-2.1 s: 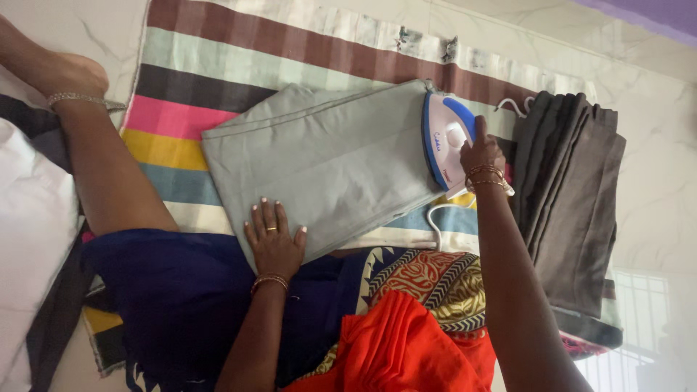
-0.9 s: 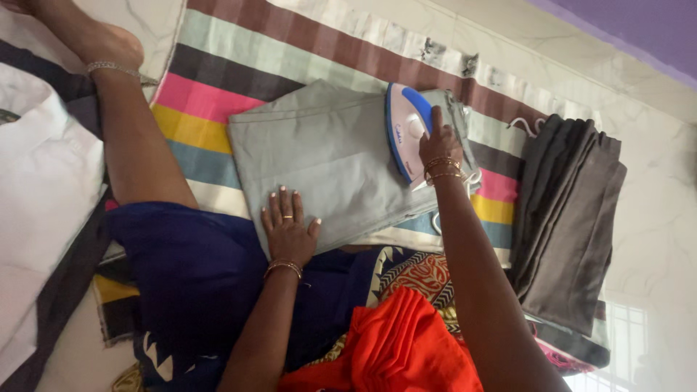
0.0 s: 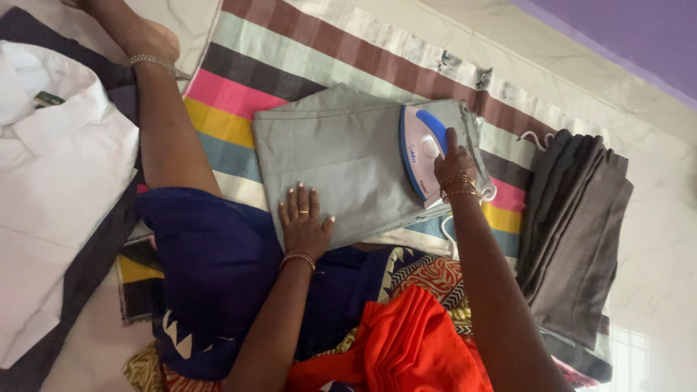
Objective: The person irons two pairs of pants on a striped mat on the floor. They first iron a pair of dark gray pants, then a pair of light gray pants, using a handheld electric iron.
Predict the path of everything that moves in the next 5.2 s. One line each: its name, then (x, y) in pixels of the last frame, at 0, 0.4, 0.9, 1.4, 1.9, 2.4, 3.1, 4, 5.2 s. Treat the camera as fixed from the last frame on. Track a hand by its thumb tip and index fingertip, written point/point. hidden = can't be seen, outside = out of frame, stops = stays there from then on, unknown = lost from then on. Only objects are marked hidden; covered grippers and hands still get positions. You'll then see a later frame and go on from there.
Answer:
blue and white electric iron: (426, 151) (422, 152) (421, 165) (420, 164) (420, 167) (419, 155) (387, 158) (385, 158) (383, 152)
right hand: (439, 157)/(451, 128) (433, 158)/(447, 128) (433, 170)/(447, 144) (431, 171)/(445, 143) (431, 171)/(446, 144) (430, 162)/(443, 134) (401, 160)/(410, 133) (399, 161)/(408, 134) (395, 154)/(407, 126)

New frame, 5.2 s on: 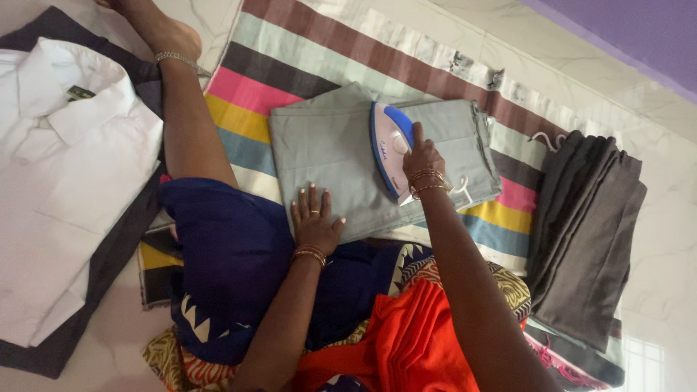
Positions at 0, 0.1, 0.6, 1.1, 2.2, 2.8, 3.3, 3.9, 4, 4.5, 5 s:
blue and white electric iron: (394, 149) (394, 153) (379, 168) (375, 156) (372, 156) (369, 160) (368, 164) (357, 147) (356, 145) (351, 172) (343, 141)
right hand: (406, 152)/(418, 124) (406, 155)/(418, 127) (388, 169)/(402, 141) (383, 161)/(396, 133) (382, 160)/(395, 130) (380, 164)/(393, 134) (379, 168)/(391, 139) (369, 151)/(380, 121) (369, 150)/(378, 121) (364, 177)/(373, 146) (357, 147)/(365, 118)

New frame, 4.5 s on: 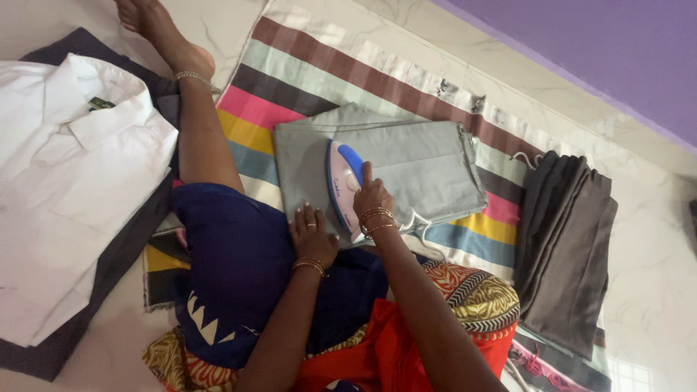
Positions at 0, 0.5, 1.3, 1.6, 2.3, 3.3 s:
blue and white electric iron: (347, 186) (339, 158) (339, 170) (336, 164) (323, 163) (309, 162)
left hand: (335, 236)/(317, 209) (336, 237)/(316, 206) (335, 238)/(319, 209) (334, 239)/(318, 210) (336, 240)/(308, 213) (339, 252)/(312, 223)
right hand: (360, 191)/(368, 162) (353, 163)/(360, 136) (353, 173)/(361, 145) (348, 170)/(356, 141) (336, 169)/(343, 137) (324, 167)/(330, 134)

